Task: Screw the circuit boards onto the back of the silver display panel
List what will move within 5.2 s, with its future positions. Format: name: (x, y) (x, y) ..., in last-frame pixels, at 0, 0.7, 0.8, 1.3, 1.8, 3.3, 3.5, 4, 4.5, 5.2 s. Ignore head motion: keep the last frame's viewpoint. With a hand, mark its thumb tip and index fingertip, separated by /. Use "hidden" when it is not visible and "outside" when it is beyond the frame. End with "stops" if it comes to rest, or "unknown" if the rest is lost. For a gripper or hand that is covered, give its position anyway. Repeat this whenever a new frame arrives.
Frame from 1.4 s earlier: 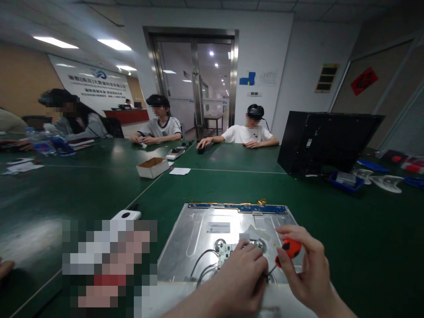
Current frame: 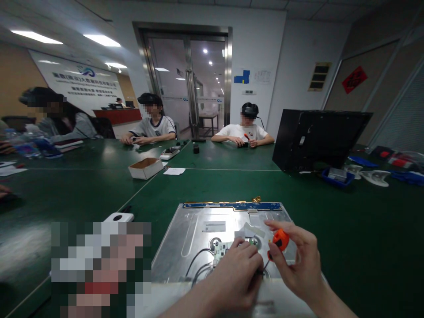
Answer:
orange and black screwdriver: (279, 242) (269, 241) (268, 240) (272, 240) stops
right hand: (273, 245)/(280, 230) (272, 247)/(268, 229) (273, 249)/(267, 229) (276, 245)/(269, 225) (279, 248)/(271, 228) (276, 247)/(271, 229) (276, 248)/(274, 232) stops

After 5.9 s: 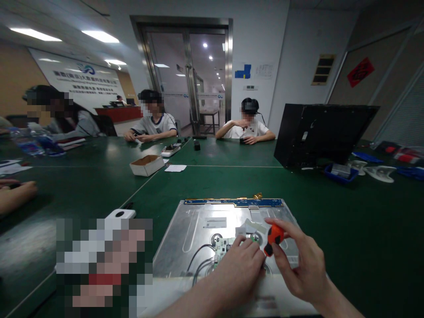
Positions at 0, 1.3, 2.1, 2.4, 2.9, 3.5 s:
orange and black screwdriver: (274, 238) (274, 239) (275, 237) (274, 237) (286, 231) (289, 243)
left hand: (263, 272)/(267, 264) (265, 269)/(266, 263) (264, 271)/(264, 264) (263, 271)/(266, 265) (263, 275)/(264, 269) (194, 265)/(199, 242)
right hand: (278, 247)/(273, 223) (272, 241)/(270, 223) (279, 246)/(273, 222) (276, 243)/(271, 220) (287, 237)/(290, 213) (288, 241)/(280, 228)

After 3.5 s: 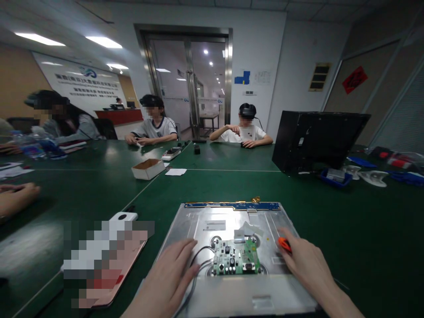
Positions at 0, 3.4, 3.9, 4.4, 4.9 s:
orange and black screwdriver: (284, 245) hidden hidden (331, 214) (354, 233)
silver display panel: (231, 252) (306, 235) (328, 229) (335, 227) (336, 228)
left hand: (195, 265)/(199, 243) (305, 283)/(279, 240) (331, 270)/(302, 233) (340, 267)/(314, 233) (328, 265)/(316, 244)

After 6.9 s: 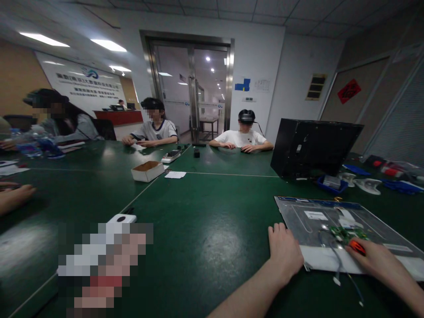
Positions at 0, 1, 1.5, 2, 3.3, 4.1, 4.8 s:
orange and black screwdriver: (357, 247) (334, 226) (347, 233) (361, 239) (276, 306) (290, 283) (270, 258)
silver display panel: (337, 231) (368, 228) (368, 226) (367, 224) (244, 263) (228, 263) (224, 262)
left hand: (297, 242)/(291, 237) (309, 274)/(303, 265) (290, 307)/(285, 293) (291, 314)/(284, 298) (222, 232)/(222, 218) (212, 226)/(216, 213) (208, 222)/(211, 217)
right hand: (346, 244)/(349, 246) (328, 225)/(336, 237) unknown

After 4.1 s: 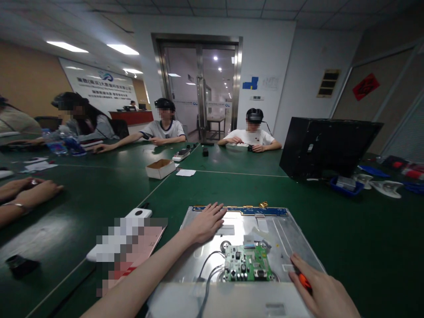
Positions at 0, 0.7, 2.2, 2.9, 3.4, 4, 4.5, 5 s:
orange and black screwdriver: (303, 281) (283, 256) (234, 226) (227, 259) (228, 262) (222, 267) (215, 277) (229, 230)
left hand: (224, 222)/(227, 210) (221, 218)/(223, 213) (216, 231)/(220, 235) stops
right hand: (292, 274)/(288, 256) (276, 261)/(269, 254) (235, 229)/(232, 231) (224, 270)/(221, 271) (226, 266)/(221, 272) (222, 272)/(221, 271) (218, 275)/(221, 279) (229, 236)/(228, 237)

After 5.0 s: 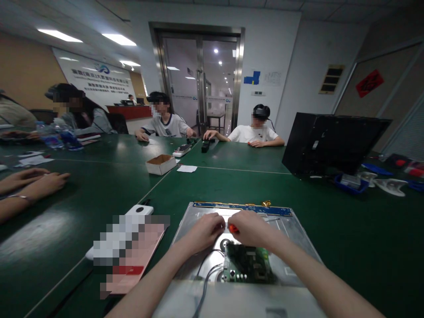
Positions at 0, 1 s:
orange and black screwdriver: (234, 229) (255, 277)
right hand: (234, 235)/(233, 236) (252, 285)/(239, 263)

